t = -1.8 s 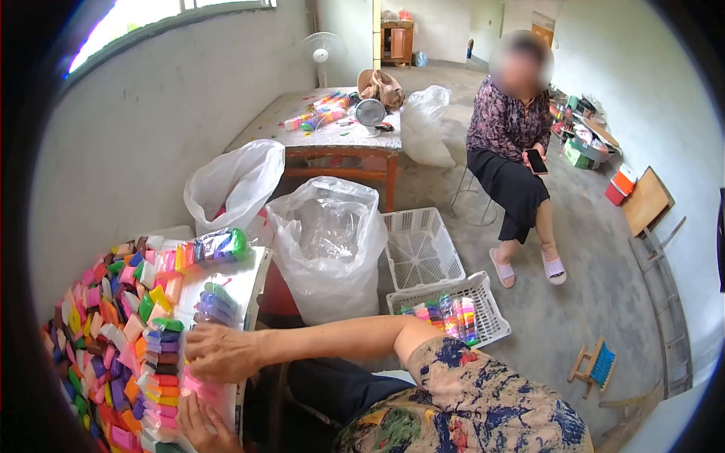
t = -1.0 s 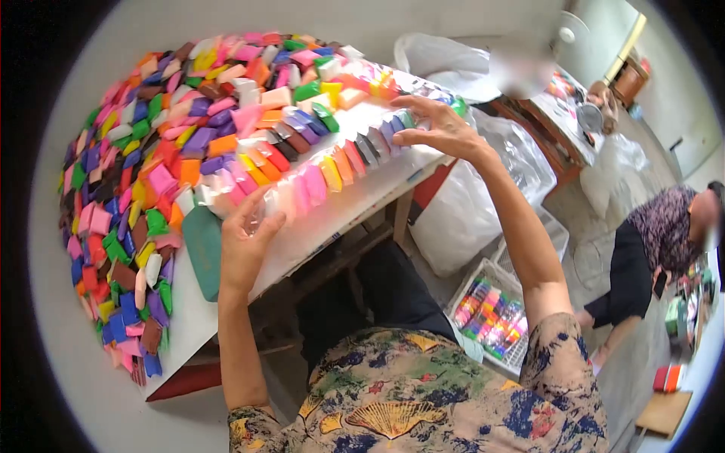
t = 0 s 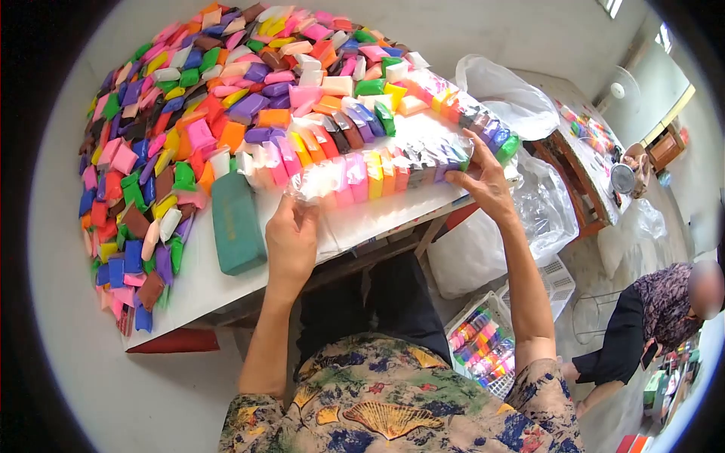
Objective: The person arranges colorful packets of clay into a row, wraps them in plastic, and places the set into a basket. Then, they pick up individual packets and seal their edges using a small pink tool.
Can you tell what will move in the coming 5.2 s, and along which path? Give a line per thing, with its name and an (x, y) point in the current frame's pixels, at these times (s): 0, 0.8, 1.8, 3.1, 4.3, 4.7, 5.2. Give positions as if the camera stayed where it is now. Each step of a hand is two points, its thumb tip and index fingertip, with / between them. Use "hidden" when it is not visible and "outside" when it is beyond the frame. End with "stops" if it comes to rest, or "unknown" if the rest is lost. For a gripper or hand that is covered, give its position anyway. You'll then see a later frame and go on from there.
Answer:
plastic-wrapped set of colorful clay packets: (377, 173) (381, 175) (376, 181) (377, 183) (378, 180) (382, 181) (392, 175)
left hand: (317, 215)/(300, 187) (324, 235)/(279, 166) (336, 223)/(325, 165) (325, 229)/(312, 177) (314, 226)/(308, 208) (308, 227)/(278, 165) (380, 204)/(378, 149)
right hand: (446, 177)/(466, 129) (448, 181)/(481, 116) (412, 190)/(404, 144) (411, 192)/(403, 147) (443, 189)/(435, 139) (451, 183)/(451, 119) (441, 193)/(441, 137)

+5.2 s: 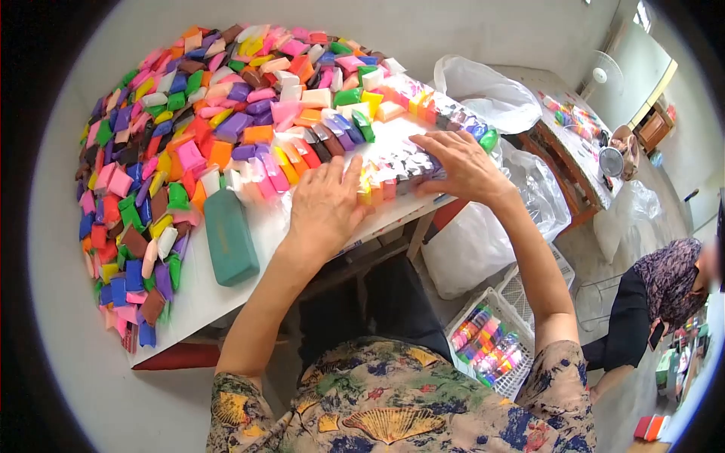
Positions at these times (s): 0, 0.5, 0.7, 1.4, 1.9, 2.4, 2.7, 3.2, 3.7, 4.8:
plastic-wrapped set of colorful clay packets: (372, 179) (368, 178) (371, 194) (371, 194) (367, 199) (362, 199) (392, 215) (549, 309) (490, 359) (488, 336)
left hand: (362, 208)/(355, 155) (348, 208)/(346, 159) (355, 228)/(348, 177) (363, 228)/(355, 194) (300, 246)/(286, 220) (290, 256)/(282, 227) (296, 256)/(302, 237) (313, 234)/(314, 220) (294, 215)/(290, 207) (305, 233)/(306, 221)
right hand: (421, 192)/(416, 138) (404, 186)/(393, 142) (403, 212)/(405, 164) (406, 206)/(407, 178) (436, 190)/(444, 158) (398, 224)/(383, 173) (423, 247)/(416, 201) (546, 328)/(546, 310) (484, 362)/(485, 364) (469, 343)/(472, 341)

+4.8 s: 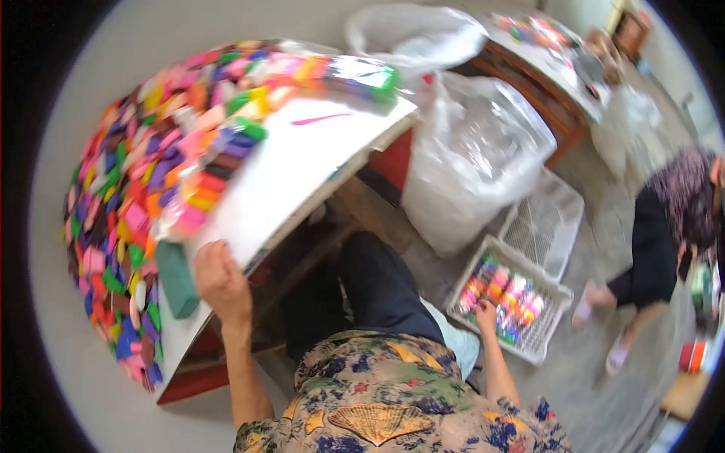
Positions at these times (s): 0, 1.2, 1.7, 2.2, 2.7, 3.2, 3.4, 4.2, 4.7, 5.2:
white clay packet: (192, 122) (192, 122) (192, 122) (190, 102) (218, 183) (239, 235) (241, 234) (237, 229) (230, 240) (236, 222)
right hand: (474, 305)/(478, 300) (238, 231)/(230, 225) (218, 198)/(212, 196) (177, 119)/(187, 105) (207, 185)/(220, 182) (250, 242)/(220, 211) (251, 246)/(228, 214) (257, 250)/(238, 211) (252, 249)/(232, 219) (268, 226)/(267, 218)

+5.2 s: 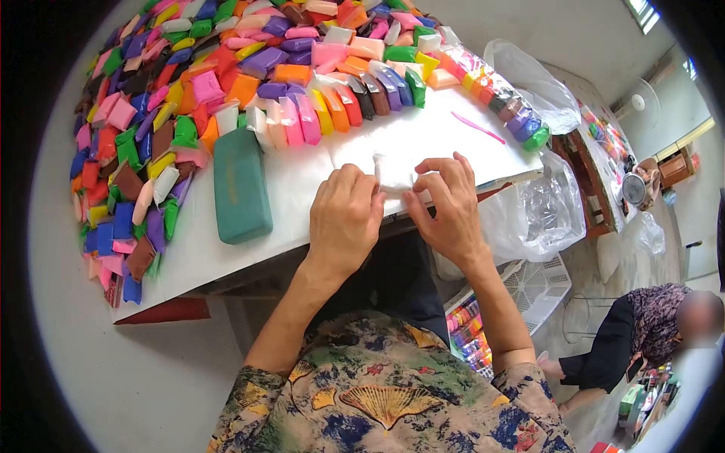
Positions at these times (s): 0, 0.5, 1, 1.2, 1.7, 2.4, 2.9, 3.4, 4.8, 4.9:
white clay packet: (394, 174) (392, 165) (312, 154) (267, 155) (256, 154) stops
peach clay packet: (143, 203) (143, 203) (143, 203) (143, 203) (143, 203) (143, 203) (146, 196) (262, 191) (363, 185) (365, 183)
left hand: (381, 199)/(373, 190) (372, 194)/(371, 191) (271, 209)/(251, 187) (220, 220)/(202, 201) (222, 222)/(213, 204) (181, 200)/(178, 187) (143, 209)/(137, 194) (245, 197)/(236, 161) (351, 215)/(340, 200) (355, 212)/(343, 200)
right hand: (410, 195)/(421, 188) (412, 193)/(417, 191) (317, 180)/(333, 174) (279, 180)/(293, 168) (279, 179)/(278, 160) (307, 198)/(306, 171) (309, 207)/(303, 186) (324, 181)/(317, 165) (389, 206)/(398, 190) (385, 204)/(395, 192)

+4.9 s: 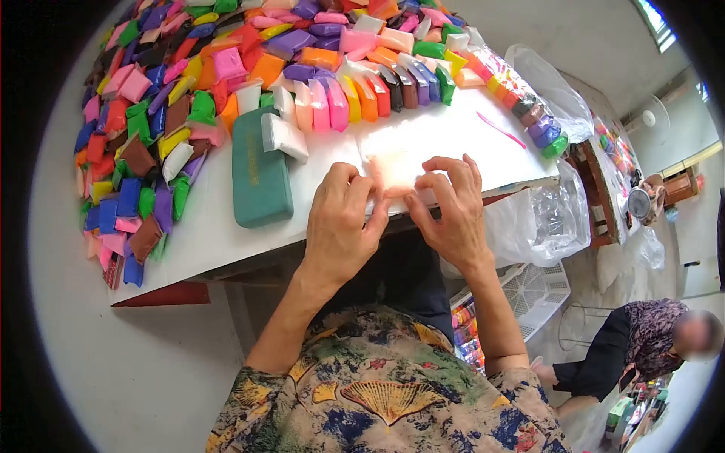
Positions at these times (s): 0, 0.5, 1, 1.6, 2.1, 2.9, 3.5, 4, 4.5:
peach clay packet: (393, 174) (391, 170) (393, 182) (335, 143) (301, 135) (306, 138) stops
left hand: (382, 203)/(371, 190) (374, 196)/(372, 190) (364, 209)/(363, 197) (314, 217)/(312, 193) (318, 233)/(319, 214) (148, 99)/(160, 83) (229, 56)/(209, 57) (226, 59)/(217, 56) (229, 56)/(223, 53)
right hand: (411, 197)/(424, 187) (408, 192)/(415, 191) (405, 194)/(427, 177) (335, 159)/(351, 140) (310, 158)/(323, 140) (338, 174)/(349, 156) (344, 176)/(351, 160) stops

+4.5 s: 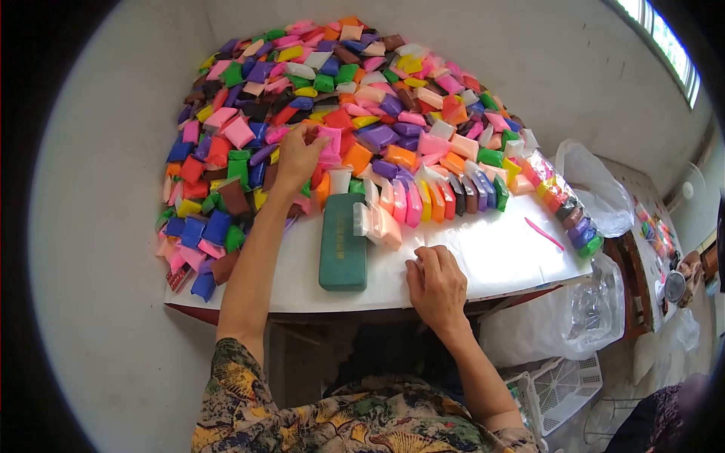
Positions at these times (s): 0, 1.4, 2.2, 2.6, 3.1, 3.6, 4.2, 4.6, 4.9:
pink clay packet: (327, 144) (471, 264) (463, 268) (471, 266) (475, 266) (480, 275) (404, 228) (399, 224) (398, 221)
left hand: (327, 139)/(322, 133) (463, 283)/(467, 261) (444, 267)/(442, 254) (452, 274)/(448, 265) (454, 280)/(451, 277) (449, 291)/(455, 276) (397, 295)/(402, 279) (382, 304)/(389, 288) (348, 281)/(356, 268)
right hand: (410, 265)/(419, 255) (512, 284)/(516, 272) (458, 284)/(471, 247) (466, 286)/(483, 280) (478, 289)/(484, 291) (479, 297)/(498, 285) (404, 246)/(415, 226) (411, 244)/(416, 221) (409, 241)/(412, 219)

